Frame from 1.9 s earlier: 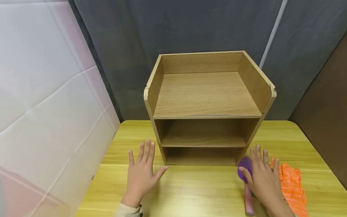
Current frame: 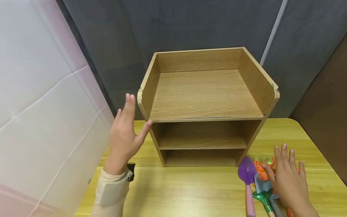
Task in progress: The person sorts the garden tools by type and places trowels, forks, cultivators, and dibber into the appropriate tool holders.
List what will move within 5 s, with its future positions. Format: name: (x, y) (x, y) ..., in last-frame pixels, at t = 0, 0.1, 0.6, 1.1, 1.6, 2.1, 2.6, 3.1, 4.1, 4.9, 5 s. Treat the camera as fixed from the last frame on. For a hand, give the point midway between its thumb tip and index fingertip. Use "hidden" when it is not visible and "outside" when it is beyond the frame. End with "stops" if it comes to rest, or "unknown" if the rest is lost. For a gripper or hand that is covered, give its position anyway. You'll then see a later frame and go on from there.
orange knit glove: (290, 213) (290, 213) (290, 213) (290, 213) (290, 213) (290, 213) (290, 213) (290, 213) (290, 213) (292, 192) (291, 192)
left hand: (135, 110) (135, 108) (133, 97) (132, 90) (135, 88) (138, 92) (141, 95) (141, 98) stops
right hand: (261, 155) (261, 155) (266, 156) (270, 159) (276, 162) (282, 167) (284, 172) (283, 181) (286, 184) stops

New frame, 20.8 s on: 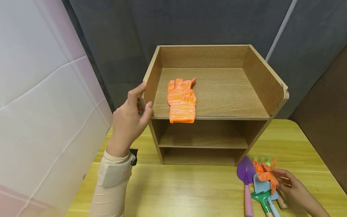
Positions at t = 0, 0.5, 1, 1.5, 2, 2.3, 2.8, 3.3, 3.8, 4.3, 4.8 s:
orange knit glove: (267, 174) (267, 174) (267, 174) (268, 173) (270, 171) (272, 169) (274, 168) (280, 166) (281, 170) (282, 170) (284, 168)
right hand: (265, 177) (265, 177) (265, 179) (266, 177) (269, 172) (272, 170) (277, 169) (285, 164) (286, 163) (288, 160) (291, 154)

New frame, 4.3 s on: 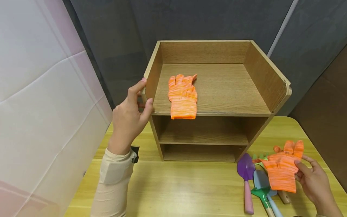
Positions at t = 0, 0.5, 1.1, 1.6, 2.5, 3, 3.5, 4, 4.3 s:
orange knit glove: (282, 167) (284, 165) (283, 159) (289, 154) (297, 127) (288, 104) (273, 88) (262, 80) hidden
right hand: (288, 157) (292, 151) (293, 144) (301, 136) (315, 108) (310, 84) (294, 66) (280, 59) unknown

